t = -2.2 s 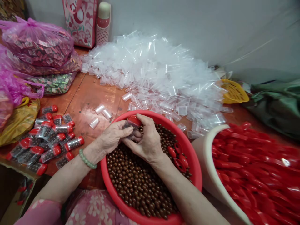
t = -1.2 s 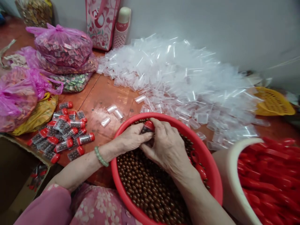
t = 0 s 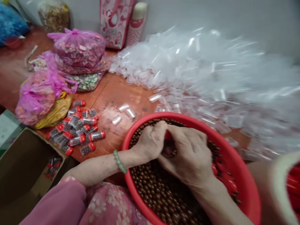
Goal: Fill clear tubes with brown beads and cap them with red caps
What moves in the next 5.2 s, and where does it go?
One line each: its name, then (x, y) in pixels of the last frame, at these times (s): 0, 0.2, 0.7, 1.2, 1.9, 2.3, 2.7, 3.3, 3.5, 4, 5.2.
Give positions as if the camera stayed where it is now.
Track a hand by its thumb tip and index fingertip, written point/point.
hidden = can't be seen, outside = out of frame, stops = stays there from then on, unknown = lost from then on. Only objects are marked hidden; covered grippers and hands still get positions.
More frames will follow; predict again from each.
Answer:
red cap: (168, 134) (153, 135) hidden hidden hidden hidden hidden hidden hidden hidden hidden
clear plastic tube: (117, 120) (117, 120) (117, 120) hidden hidden (174, 135) (170, 136) (162, 138) (161, 138) (184, 136) (184, 135)
clear plastic tube: (124, 108) (124, 108) (124, 108) (124, 108) (124, 108) (125, 106) (127, 104) (129, 101) (133, 104) hidden (185, 160)
right hand: (152, 145)/(161, 125) (145, 145)/(154, 126) (143, 146)/(140, 137) (146, 143)/(143, 137) (162, 150)/(160, 142) (183, 137)/(175, 134) (168, 142)/(159, 142) (164, 146)/(157, 134) (165, 145)/(157, 133) (183, 145)/(177, 130) (183, 144)/(178, 129)

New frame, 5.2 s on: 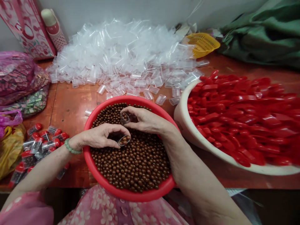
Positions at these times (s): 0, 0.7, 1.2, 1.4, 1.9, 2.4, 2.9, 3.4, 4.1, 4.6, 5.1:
clear plastic tube: (126, 117) hidden hidden hidden (116, 127) (116, 127) (116, 127) (116, 127) (116, 127) hidden hidden
clear plastic tube: (124, 140) (114, 127) (109, 134) (108, 136) (108, 137) (115, 138) (115, 141) (112, 141) (112, 139) (103, 134) (101, 135)
red cap: hidden hidden hidden hidden hidden (149, 127) (131, 129) (116, 137) (124, 139) (116, 130) (111, 133)
left hand: (121, 147)/(130, 137) (112, 134)/(120, 122) (116, 141)/(117, 128) (115, 143)/(115, 131) (116, 146)/(119, 137) (123, 148)/(123, 137) (124, 153)/(124, 141) (120, 147)/(120, 143) (119, 145)/(121, 139) (114, 138)/(111, 133) (112, 137)/(112, 132)
right hand: (126, 125)/(119, 114) (118, 131)/(115, 127) (119, 132)/(113, 127) (120, 132)/(112, 125) (138, 120)/(129, 116) (154, 133)/(153, 132) (138, 133)/(130, 126) (124, 137)/(116, 137) (129, 135)/(124, 138) (119, 130)/(118, 131) (111, 139)/(108, 137)

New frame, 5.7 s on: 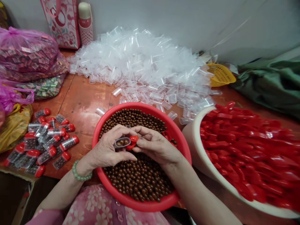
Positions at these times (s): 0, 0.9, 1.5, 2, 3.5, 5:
clear plastic tube: (122, 143) (120, 138) (117, 139) (119, 142) (123, 138) hidden
red cap: (134, 139) (131, 140) (118, 131) (121, 134) (124, 131) (110, 141)
left hand: (138, 158)/(138, 138) (138, 150)/(133, 135) (134, 151)/(129, 141) (132, 153)/(129, 148) (137, 146)/(135, 145) unknown
right hand: (135, 142)/(130, 133) (134, 141)/(135, 138) (120, 135)/(119, 132) (122, 138)/(119, 134) (119, 147)/(121, 126) (113, 151)/(107, 135)

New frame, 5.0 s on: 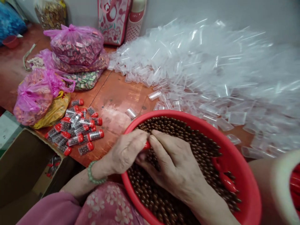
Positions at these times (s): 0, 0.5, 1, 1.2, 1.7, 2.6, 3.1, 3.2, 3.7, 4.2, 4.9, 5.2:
clear plastic tube: hidden hidden (170, 140) (169, 140) (178, 137) (184, 140) (194, 144) (191, 143) (184, 144) (181, 143) (181, 143) (185, 144)
clear plastic tube: (131, 114) (131, 114) (130, 111) (130, 110) (152, 119) (162, 130) (172, 127) stops
red cap: hidden hidden hidden hidden hidden hidden hidden hidden hidden hidden (240, 179) (229, 169)
right hand: (146, 156)/(148, 138) (145, 152)/(143, 142) (177, 137)/(177, 131) (177, 138)/(175, 131) (179, 138)/(178, 122) (186, 144)/(179, 129) (208, 149)/(198, 136) (207, 149)/(199, 136) (193, 150)/(198, 146) (187, 149)/(189, 143) (263, 174)/(246, 166) (232, 179)/(224, 177)

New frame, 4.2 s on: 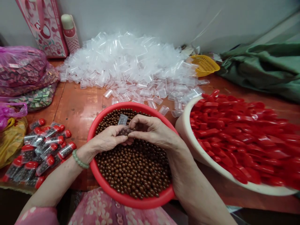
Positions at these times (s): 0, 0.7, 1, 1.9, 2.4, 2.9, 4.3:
clear plastic tube: (125, 131) (123, 132) (126, 132) (116, 129) (112, 127) (117, 132) (117, 130)
red cap: hidden (167, 140) (162, 135) (131, 130) (122, 128) (126, 122) (129, 119)
left hand: (134, 140)/(134, 137) (130, 140)/(131, 134) (134, 140)/(133, 131) (128, 136)/(123, 128) (124, 130)/(120, 124) (128, 137)/(125, 134) (129, 136)/(127, 133)
right hand: (129, 135)/(130, 129) (173, 131)/(167, 129) (166, 141)/(163, 141) (136, 129)/(131, 127) (122, 133)/(121, 129) (130, 123)/(126, 118) (129, 122)/(132, 116)

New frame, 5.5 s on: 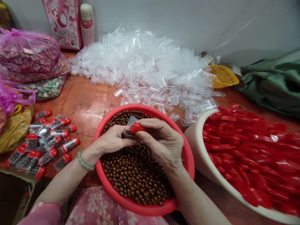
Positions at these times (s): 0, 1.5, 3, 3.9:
clear plastic tube: (130, 134) (129, 141) (134, 139) (127, 140)
red cap: (137, 128) (133, 136) (137, 132) (129, 131)
left hand: (141, 143)/(138, 144) (139, 151)/(135, 151) (152, 144)/(142, 148) (130, 124)/(133, 135)
right hand: (137, 132)/(139, 125) (135, 139)/(134, 138) (129, 144)/(133, 125) (121, 145)/(127, 129)

